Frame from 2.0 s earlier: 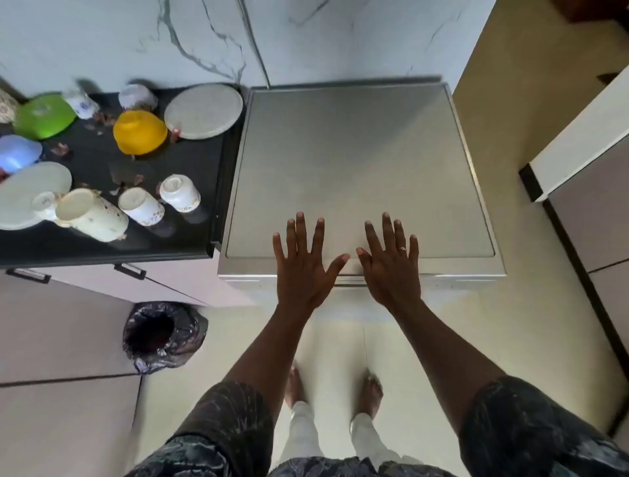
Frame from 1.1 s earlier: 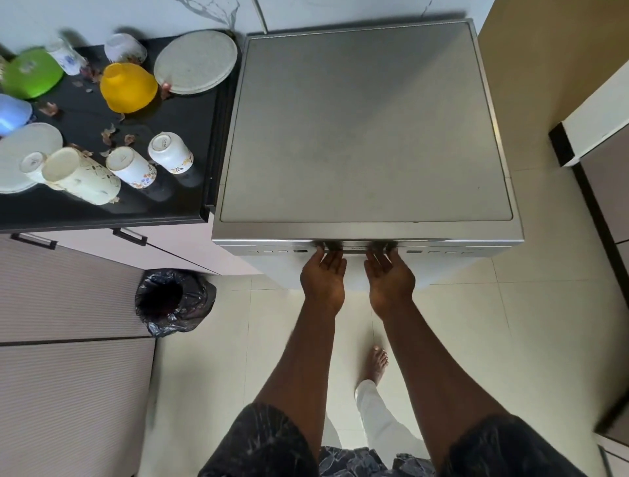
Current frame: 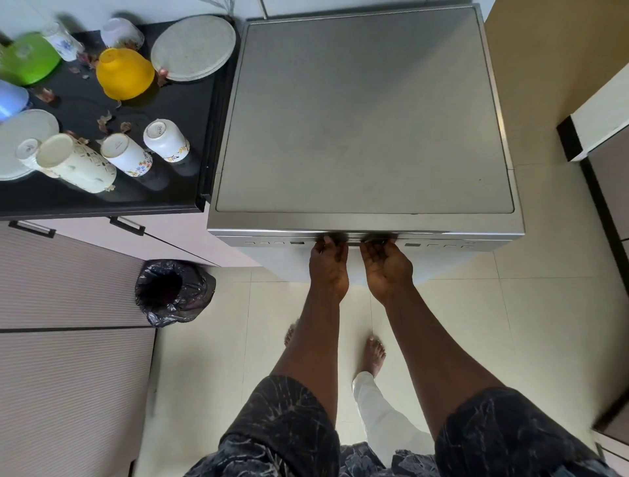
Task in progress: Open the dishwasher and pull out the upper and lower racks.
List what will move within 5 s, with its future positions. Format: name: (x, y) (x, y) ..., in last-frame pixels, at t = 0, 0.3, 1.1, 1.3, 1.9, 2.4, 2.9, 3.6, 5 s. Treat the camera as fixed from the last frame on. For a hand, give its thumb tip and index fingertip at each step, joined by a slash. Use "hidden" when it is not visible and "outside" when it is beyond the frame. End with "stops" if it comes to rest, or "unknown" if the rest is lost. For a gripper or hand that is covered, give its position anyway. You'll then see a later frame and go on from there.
steel dishwasher door: (357, 256) (356, 256) (361, 281) (358, 280) (352, 300) (356, 326) (352, 344) (348, 354) (348, 342)
left hand: (328, 239)/(335, 235) (330, 237)/(337, 234) (316, 290)/(287, 303) (303, 311)/(286, 271) (284, 321)/(285, 300) (285, 355)/(292, 327) (287, 397)/(297, 355) (294, 441)/(302, 396) (305, 436)/(314, 422)
right hand: (385, 241)/(381, 233) (386, 241)/(380, 233) (389, 294)/(377, 289) (384, 298)/(395, 309) (393, 319)/(390, 299) (390, 361)/(387, 340) (386, 418)/(383, 365) (379, 451)/(371, 405) (370, 453)/(360, 424)

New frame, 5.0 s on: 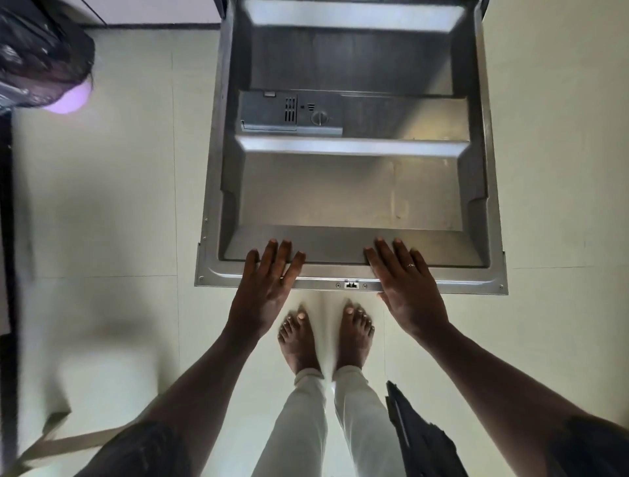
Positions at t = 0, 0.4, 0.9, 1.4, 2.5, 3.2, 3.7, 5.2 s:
steel dishwasher door: (352, 128) (349, 138) (349, 143) (351, 154) stops
left hand: (278, 273)/(293, 250) (274, 291)/(294, 258) (285, 281)/(295, 245) (295, 100)/(298, 13) outside outside outside unknown
right hand: (388, 293)/(374, 250) (387, 283)/(364, 246) (382, 276)/(364, 251) (403, 112)/(398, 89) outside outside outside unknown

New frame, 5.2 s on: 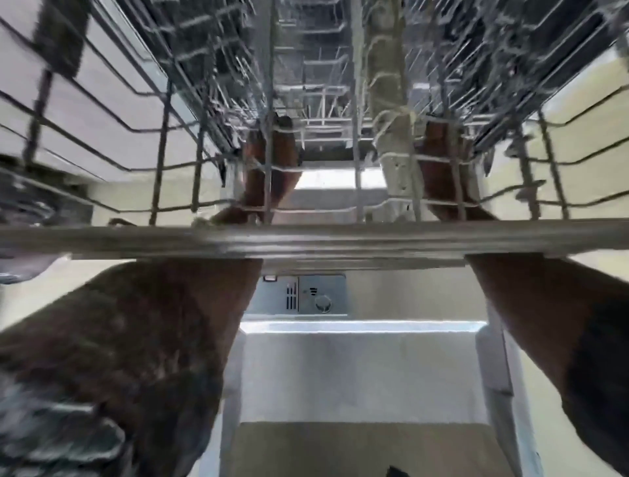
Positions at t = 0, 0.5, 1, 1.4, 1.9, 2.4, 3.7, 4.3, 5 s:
upper wire rack with spray arm: (374, 69) (374, 69) (374, 69) (374, 69) (374, 69) (374, 69) (390, 30) (398, 135) (405, 154)
lower wire rack: hidden hidden (357, 149) (360, 204) (360, 226) (361, 283) stops

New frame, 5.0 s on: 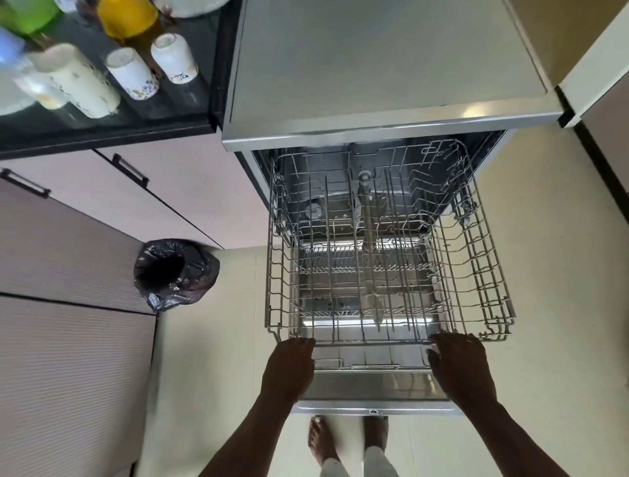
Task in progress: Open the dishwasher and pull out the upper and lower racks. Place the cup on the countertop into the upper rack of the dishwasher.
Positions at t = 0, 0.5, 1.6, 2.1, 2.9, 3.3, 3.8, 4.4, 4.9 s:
large cream patterned mug: (79, 81) (79, 81) (79, 81) (74, 74) (64, 78) (77, 104) (296, 294) (393, 299) (389, 286)
small cream cup: (39, 89) (39, 89) (39, 89) (39, 89) (52, 85) (57, 99) (258, 238) (349, 284) (351, 293)
left hand: (310, 362)/(313, 344) (300, 338)/(296, 315) outside (7, 101)/outside (58, 105)/(43, 68) (61, 124)/(53, 77) (248, 261)/(268, 225) (338, 296)/(359, 271) (339, 298)/(361, 278)
right hand: (434, 361)/(435, 348) (365, 333)/(377, 317) (17, 124)/(29, 85) (54, 96)/(58, 41) (46, 99)/(59, 48) (54, 119)/(78, 64) (269, 289)/(321, 285) (373, 295)/(414, 294) (368, 285)/(410, 282)

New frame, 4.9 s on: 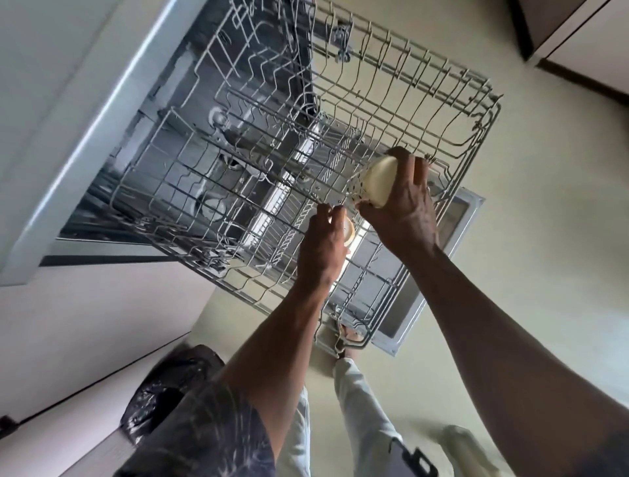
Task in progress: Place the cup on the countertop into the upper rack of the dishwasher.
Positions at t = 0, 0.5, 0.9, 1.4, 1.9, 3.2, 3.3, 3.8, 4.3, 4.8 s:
large cream patterned mug: (377, 183) (364, 187) (364, 183) (372, 187) stops
white cup with orange flowers: outside outside outside outside outside outside outside (257, 175) (274, 179) (271, 189)
white cup with yellow trim: outside outside outside outside outside outside (43, 207) (301, 198) (299, 204) (289, 206)
left hand: (343, 246)/(338, 208) (345, 252)/(336, 211) (347, 256)/(330, 212) (319, 272)/(288, 228) outside outside outside (262, 206)/(247, 150) (280, 193)/(253, 150) (271, 208)/(256, 165)
right hand: (361, 206)/(392, 156) (352, 211)/(373, 161) (349, 215)/(374, 151) (354, 233)/(395, 163) outside/(11, 237) outside (20, 285)/outside (297, 226)/(298, 170) (298, 226)/(301, 177) (292, 226)/(293, 182)

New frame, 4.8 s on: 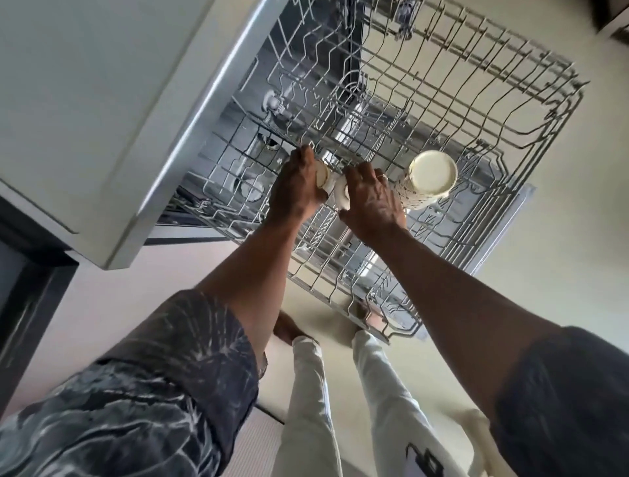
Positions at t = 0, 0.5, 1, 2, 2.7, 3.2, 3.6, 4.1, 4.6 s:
white cup with orange flowers: (323, 176) (325, 174) (323, 173) (283, 183) (284, 165) (311, 170) (314, 169) (325, 176) (326, 177)
left hand: (322, 195)/(309, 151) (322, 188)/(312, 147) (323, 191)/(309, 146) (292, 241)/(263, 208) (253, 165)/(255, 155) (302, 175)/(296, 152) (321, 187)/(299, 154) (326, 201)/(309, 158) (326, 202)/(310, 160)
right hand: (344, 215)/(348, 170) (346, 218)/(345, 172) (344, 222)/(342, 175) (334, 208)/(341, 182) (292, 172)/(294, 161) (317, 177)/(306, 148) (333, 196)/(341, 172) (345, 220)/(343, 177) (348, 220)/(343, 177)

